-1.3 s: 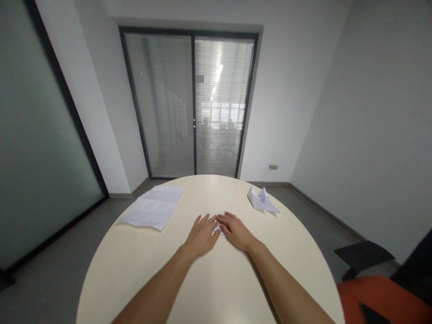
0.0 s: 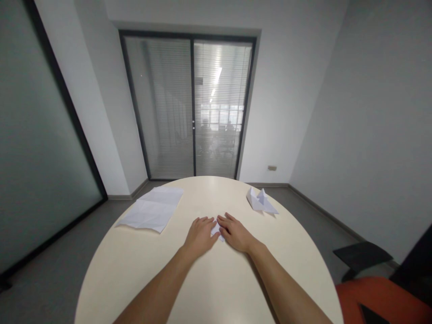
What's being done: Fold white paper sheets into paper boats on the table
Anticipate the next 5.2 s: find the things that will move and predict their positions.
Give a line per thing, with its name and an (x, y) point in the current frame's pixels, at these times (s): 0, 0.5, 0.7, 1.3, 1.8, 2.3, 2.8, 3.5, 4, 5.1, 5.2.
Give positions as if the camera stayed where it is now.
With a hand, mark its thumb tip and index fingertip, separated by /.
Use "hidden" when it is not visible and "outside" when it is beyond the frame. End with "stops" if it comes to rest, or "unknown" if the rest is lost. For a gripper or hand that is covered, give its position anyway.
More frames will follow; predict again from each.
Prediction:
white folded paper boat: (217, 229) (216, 229) (216, 227) (215, 221) (216, 221) (215, 223) (211, 216) (212, 213) (213, 215) (210, 224) (209, 224)
left hand: (218, 231)/(219, 223) (210, 225)/(213, 220) (211, 225)/(212, 220) (210, 215)/(213, 212) (211, 214)/(213, 213) (207, 213)/(210, 213) (193, 207)/(195, 206) (208, 210)/(201, 203) (213, 213)/(208, 208) (212, 226)/(208, 216) (210, 225)/(206, 216)
right hand: (221, 229)/(211, 222) (216, 241)/(214, 220) (216, 241)/(214, 216) (221, 222)/(217, 207) (224, 218)/(217, 211) (224, 219)/(220, 212) (229, 214)/(226, 208) (232, 212)/(228, 210) (225, 216)/(224, 209) (218, 228)/(212, 225) (216, 230)/(209, 229)

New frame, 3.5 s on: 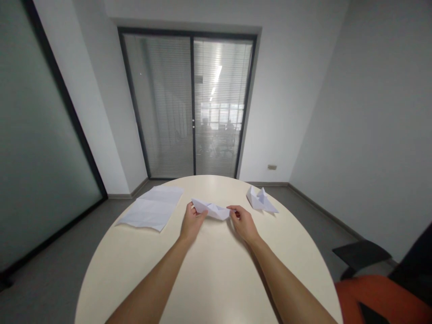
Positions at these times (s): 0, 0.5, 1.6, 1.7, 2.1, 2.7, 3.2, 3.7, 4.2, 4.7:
white folded paper boat: (211, 212) (212, 214) (209, 223) (208, 223) (209, 223) (209, 220) (210, 221) (211, 221) (211, 218) (211, 214)
left hand: (207, 209)/(200, 202) (212, 212)/(207, 207) (211, 225)/(207, 215) (209, 224)/(205, 215) (200, 220)/(199, 213) (208, 224)/(207, 215) (205, 223)/(200, 213) (212, 226)/(210, 215) (210, 226)/(205, 211) (208, 225)/(201, 213)
right hand: (231, 211)/(227, 208) (224, 215)/(223, 208) (217, 226)/(211, 224) (215, 229)/(208, 228) (216, 229)/(210, 230) (217, 230)/(209, 230) (220, 231)/(214, 231) (220, 228)/(218, 225) (224, 225)/(223, 222) (222, 224)/(219, 217)

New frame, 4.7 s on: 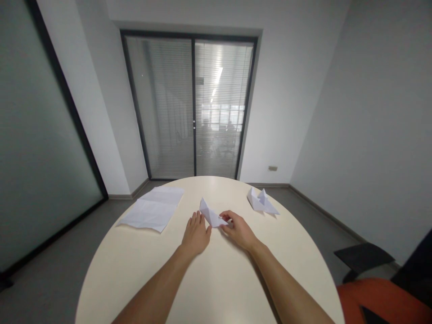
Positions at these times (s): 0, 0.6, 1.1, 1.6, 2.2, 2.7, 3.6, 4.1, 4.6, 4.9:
white folded paper boat: (212, 216) (214, 212) (237, 202) (245, 199) stops
flat white paper sheet: (153, 210) (153, 210) (153, 210) (153, 210) (153, 210) (155, 210) (211, 224) (226, 240) (222, 239) (219, 238)
right hand: (223, 226)/(220, 218) (227, 218)/(224, 219) (245, 212)/(239, 207) (246, 213)/(244, 205) (243, 212)/(240, 208) (230, 225)/(224, 221) (219, 226)/(214, 220) (213, 225)/(208, 218) (219, 227)/(220, 217) (222, 226)/(226, 215)

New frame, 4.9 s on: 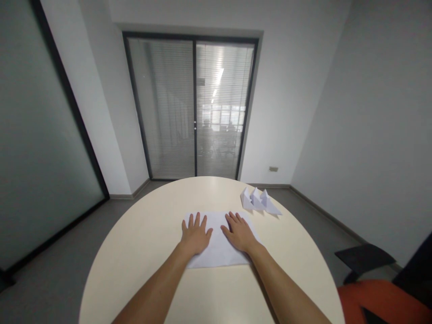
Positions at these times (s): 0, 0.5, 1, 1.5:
right hand: (222, 227)/(227, 215) (227, 225)/(233, 215) (225, 223)/(230, 213) (211, 233)/(212, 219)

